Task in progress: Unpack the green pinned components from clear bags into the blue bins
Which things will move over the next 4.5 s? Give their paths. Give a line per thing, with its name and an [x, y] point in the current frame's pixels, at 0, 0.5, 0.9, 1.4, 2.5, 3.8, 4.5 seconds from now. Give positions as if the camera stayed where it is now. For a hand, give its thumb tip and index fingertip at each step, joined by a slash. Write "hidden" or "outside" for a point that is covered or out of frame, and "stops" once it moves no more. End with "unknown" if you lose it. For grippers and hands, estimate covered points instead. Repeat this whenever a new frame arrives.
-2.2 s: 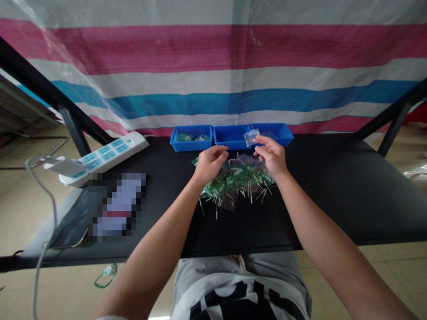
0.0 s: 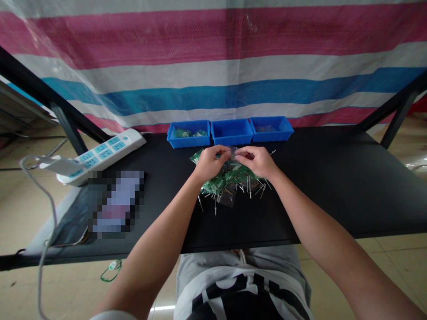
small clear plastic bag: hidden hidden hidden hidden [256, 157] [232, 156] [234, 155]
left hand: [230, 153]/[231, 153] [229, 156]/[231, 145] [228, 153]/[228, 159] [228, 155]/[228, 157] [206, 153]/[212, 148] [229, 155]/[230, 154] [230, 153]/[229, 150]
right hand: [235, 157]/[233, 155] [236, 159]/[233, 152] [239, 155]/[237, 145] [238, 162]/[235, 159] [256, 143]/[256, 139] [236, 158]/[233, 160] [238, 153]/[237, 151]

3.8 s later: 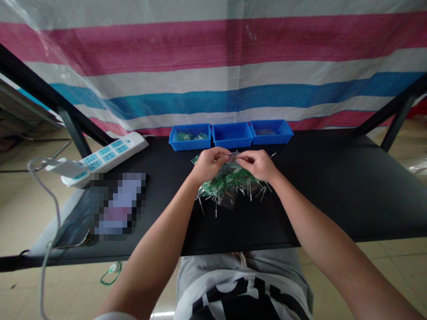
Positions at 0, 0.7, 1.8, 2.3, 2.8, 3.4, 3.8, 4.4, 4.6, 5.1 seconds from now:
small clear plastic bag: [233, 158] [234, 157] [266, 132] hidden hidden hidden hidden hidden hidden hidden
small clear plastic bag: hidden hidden [244, 156] [244, 156] [244, 156] [238, 158] [236, 158] [236, 153] [236, 154] [273, 124]
left hand: [230, 158]/[231, 157] [231, 156]/[229, 153] [221, 151]/[221, 151] [219, 169]/[220, 160] [224, 164]/[223, 160] [235, 159]/[236, 155] [227, 156]/[233, 158] [232, 159]/[234, 150] [229, 157]/[232, 150] [227, 154]/[228, 150]
right hand: [237, 161]/[234, 162] [239, 156]/[237, 153] [269, 141]/[270, 131] [253, 152]/[250, 150] [250, 154]/[247, 154] [235, 159]/[234, 159] [241, 156]/[240, 161] [239, 156]/[243, 149] [241, 156]/[242, 157] [272, 137]/[274, 127]

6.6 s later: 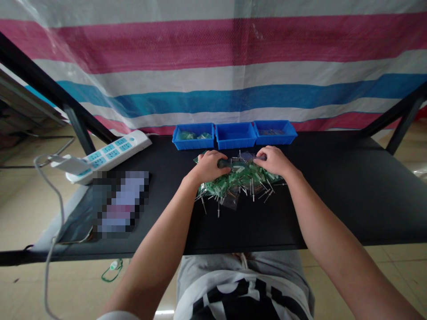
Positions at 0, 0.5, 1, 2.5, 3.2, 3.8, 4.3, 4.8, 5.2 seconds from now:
small clear plastic bag: [260, 157] [258, 153] [240, 160] [274, 126] stops
small clear plastic bag: hidden hidden hidden [247, 157] [247, 157] [249, 158] [243, 157] [238, 158] [238, 160]
left hand: [229, 169]/[228, 160] [231, 159]/[231, 155] [237, 161]/[238, 159] [230, 153]/[228, 147] [222, 154]/[225, 152] [227, 158]/[229, 156] [235, 158]/[233, 152] [236, 159]/[237, 159] [233, 159]/[237, 158]
right hand: [255, 160]/[257, 159] [255, 148]/[260, 149] [242, 159]/[247, 156] [272, 137]/[277, 123] [249, 155]/[251, 147] [247, 160]/[245, 155] [246, 154]/[246, 155] [239, 158]/[243, 158] [239, 162]/[243, 164]

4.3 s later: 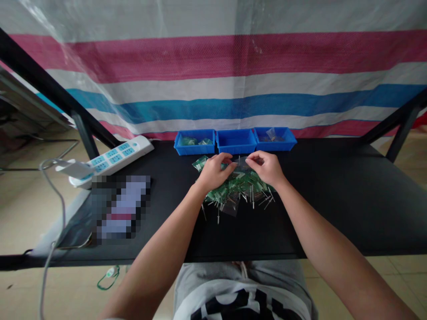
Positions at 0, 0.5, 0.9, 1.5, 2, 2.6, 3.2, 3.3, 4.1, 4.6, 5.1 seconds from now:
small clear plastic bag: [244, 164] [239, 165] [238, 166] [236, 160] [268, 137] [274, 135] [274, 135] [274, 135] hidden hidden hidden
small clear plastic bag: hidden hidden hidden hidden [261, 164] [261, 164] [261, 164] [261, 164] [263, 163] [261, 159] [243, 164]
left hand: [235, 164]/[233, 158] [236, 166]/[238, 165] [233, 165]/[238, 164] [237, 168]/[236, 154] [232, 162]/[230, 152] [228, 163]/[230, 158] [228, 167]/[231, 162] [228, 168]/[231, 163] [229, 168]/[232, 165] [232, 167]/[234, 161] [238, 169]/[242, 165]
right hand: [246, 160]/[247, 161] [240, 164]/[243, 164] [239, 168]/[243, 170] [242, 168]/[239, 159] [268, 146]/[270, 140] [266, 150]/[265, 150] [256, 163]/[253, 160] [257, 164]/[253, 161] [259, 168]/[258, 164] [258, 157]/[257, 153] [238, 171]/[240, 161]

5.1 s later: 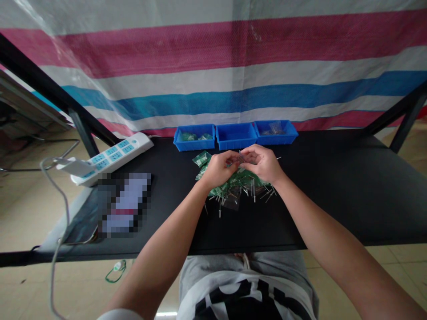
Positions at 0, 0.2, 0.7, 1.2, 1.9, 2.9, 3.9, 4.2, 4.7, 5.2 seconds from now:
small clear plastic bag: [243, 158] [241, 160] [240, 159] [239, 156] [275, 127] [275, 129] hidden hidden hidden hidden
left hand: [238, 163]/[242, 159] [235, 161]/[241, 161] [238, 162]/[240, 153] [237, 159]/[237, 150] [231, 158]/[235, 154] [226, 161]/[232, 155] [230, 163]/[234, 160] [240, 163]/[238, 156] [233, 158]/[239, 161] [237, 159]/[239, 158]
right hand: [238, 165]/[240, 155] [241, 161]/[244, 161] [241, 160]/[242, 156] [245, 158]/[244, 157] [277, 135]/[279, 127] [247, 162]/[244, 155] [253, 153]/[256, 154] [247, 153]/[251, 153] [243, 163]/[248, 164] [243, 160]/[246, 161]

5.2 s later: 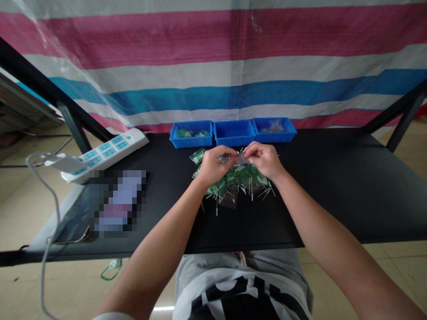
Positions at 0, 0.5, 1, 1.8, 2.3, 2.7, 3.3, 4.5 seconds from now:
small clear plastic bag: [241, 158] [238, 153] [239, 158] [269, 127] [276, 126] stops
left hand: [235, 157]/[237, 156] [234, 156]/[235, 153] [234, 162]/[236, 145] [226, 146]/[224, 142] [224, 153]/[225, 148] [226, 157]/[226, 154] [227, 159]/[227, 155] [229, 161]/[229, 158]
right hand: [241, 158]/[244, 159] [242, 159]/[241, 152] [243, 161]/[240, 161] [269, 137]/[269, 129] [267, 140]/[266, 136] [258, 148]/[255, 147] [256, 148]/[253, 143] [246, 158]/[244, 154]

